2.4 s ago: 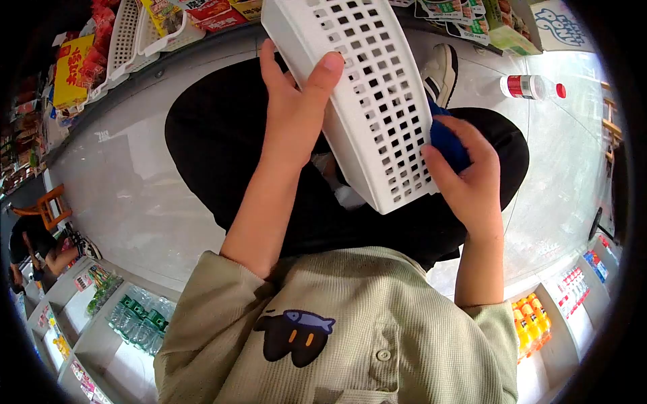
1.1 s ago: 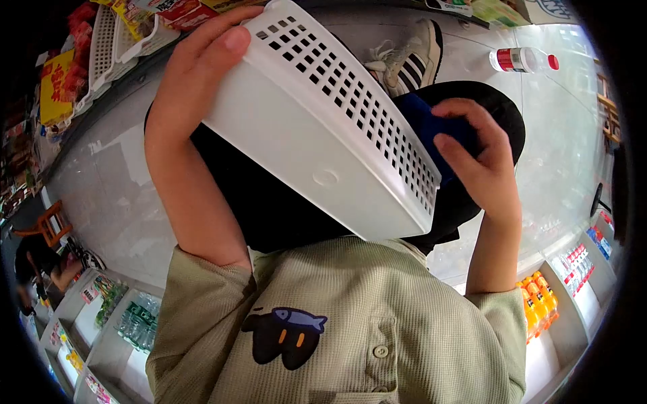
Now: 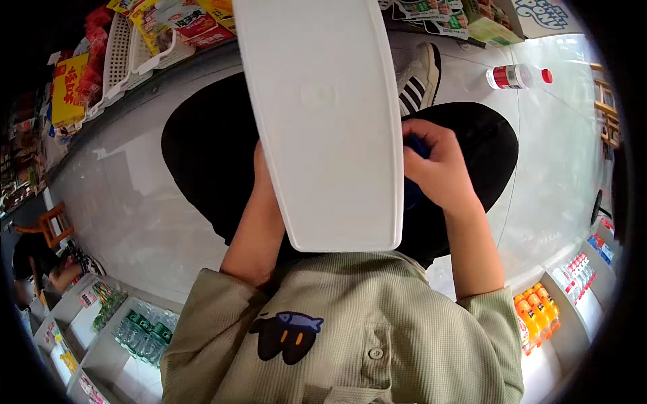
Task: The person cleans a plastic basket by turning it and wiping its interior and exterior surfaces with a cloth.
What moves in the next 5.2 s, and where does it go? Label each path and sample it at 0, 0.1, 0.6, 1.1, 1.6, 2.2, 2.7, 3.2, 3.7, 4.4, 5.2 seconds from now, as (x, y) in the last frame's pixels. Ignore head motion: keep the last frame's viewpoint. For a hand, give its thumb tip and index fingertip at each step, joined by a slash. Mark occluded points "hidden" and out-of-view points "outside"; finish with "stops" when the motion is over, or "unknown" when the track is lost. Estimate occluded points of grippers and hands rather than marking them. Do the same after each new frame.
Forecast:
white plastic basket: (326, 116) (319, 122) hidden hidden hidden hidden hidden (300, 81) (231, 81) (284, 82) (373, 67)
dark blue cloth: (414, 162) (411, 168) (417, 169) (431, 138) (427, 152) (566, 166) (522, 195) (554, 165) (556, 124) (441, 139) (483, 114)
right hand: (398, 154)/(392, 144) (397, 163)/(393, 152) (400, 136)/(395, 129) (454, 94)/(439, 84) (415, 103)/(405, 101) (599, 156)/(600, 144) (543, 163)/(541, 172) (575, 176)/(589, 145) (591, 139)/(607, 123) (410, 156)/(441, 71) (486, 99)/(494, 70)

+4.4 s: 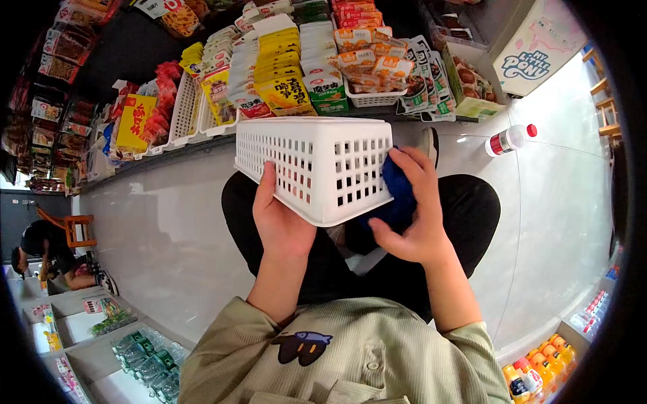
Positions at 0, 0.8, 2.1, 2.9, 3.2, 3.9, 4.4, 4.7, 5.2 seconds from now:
white plastic basket: (315, 167) (363, 160) (386, 161) (392, 174) (386, 193) (395, 178) (402, 166) (384, 169) (367, 178)
dark blue cloth: (396, 197) (426, 179) (426, 173) (418, 206) (441, 218) (437, 223) (429, 223) (422, 219) (434, 193)
left hand: (263, 168)/(283, 144) (344, 168)/(369, 146) (346, 168)/(401, 154) (375, 192)/(408, 183) (370, 226)/(394, 212) (379, 286)/(391, 273) (370, 268)/(386, 252) (372, 214)/(370, 176) (338, 210)/(347, 178)
right hand: (382, 209)/(391, 160) (430, 170)/(430, 150) (422, 165)/(423, 150) (419, 200)/(414, 188) (426, 192)/(438, 180) (419, 179)/(423, 154) (416, 177)/(413, 151) (407, 161)/(405, 155) (450, 167)/(442, 139)

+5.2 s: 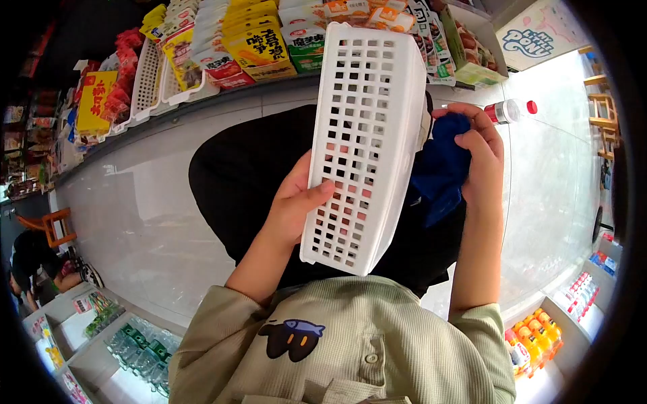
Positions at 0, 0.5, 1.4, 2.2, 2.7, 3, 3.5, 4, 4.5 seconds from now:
white plastic basket: (364, 146) (368, 141) (395, 112) (389, 137) (395, 138) (397, 136) (394, 142) (394, 141) (381, 141)
dark blue cloth: (441, 167) (383, 151) (477, 145) (437, 165) (455, 129) (411, 178) (430, 149) (432, 157) (453, 198)
left hand: (330, 187)/(339, 146) (370, 193)/(366, 154) (366, 196)/(368, 162) (354, 176)/(365, 136) (389, 162)/(389, 124) (385, 161)/(389, 124) (391, 165)/(396, 129) (392, 169)/(395, 132) (404, 201)/(403, 148)
right hand: (461, 139)/(451, 106) (380, 148)/(385, 126) (484, 117)/(496, 82) (404, 186)/(429, 99) (455, 149)/(459, 110) (412, 205)/(407, 178) (429, 170)/(431, 141) (417, 180)/(427, 150) (437, 196)/(455, 183)

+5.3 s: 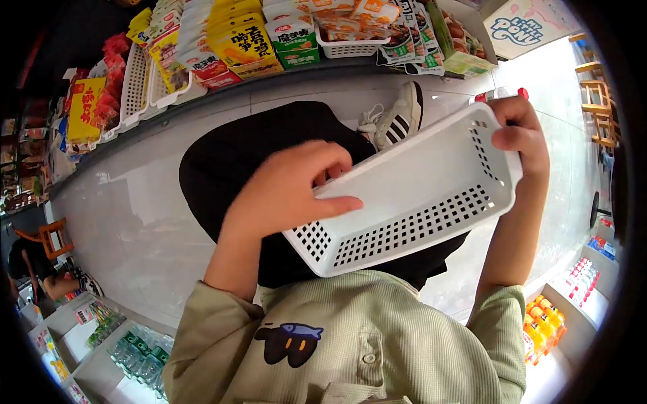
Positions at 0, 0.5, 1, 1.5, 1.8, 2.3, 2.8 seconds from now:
white plastic basket: (409, 192) (356, 177) (359, 174) (377, 207) (344, 182) (356, 150) (354, 135)
dark blue cloth: (513, 167) (534, 160) hidden hidden hidden hidden hidden
left hand: (349, 200)/(345, 173) (324, 191)/(325, 179) (324, 181)/(322, 171) (337, 175)/(336, 166) (363, 151)/(368, 147) (340, 126)/(337, 117) (321, 134)/(311, 148)
right hand: (500, 134)/(501, 130) (567, 135)/(570, 150) (475, 175)/(473, 173) (518, 135)/(499, 113) (415, 190)/(408, 151) (386, 187)/(387, 178) (389, 154)/(395, 153)

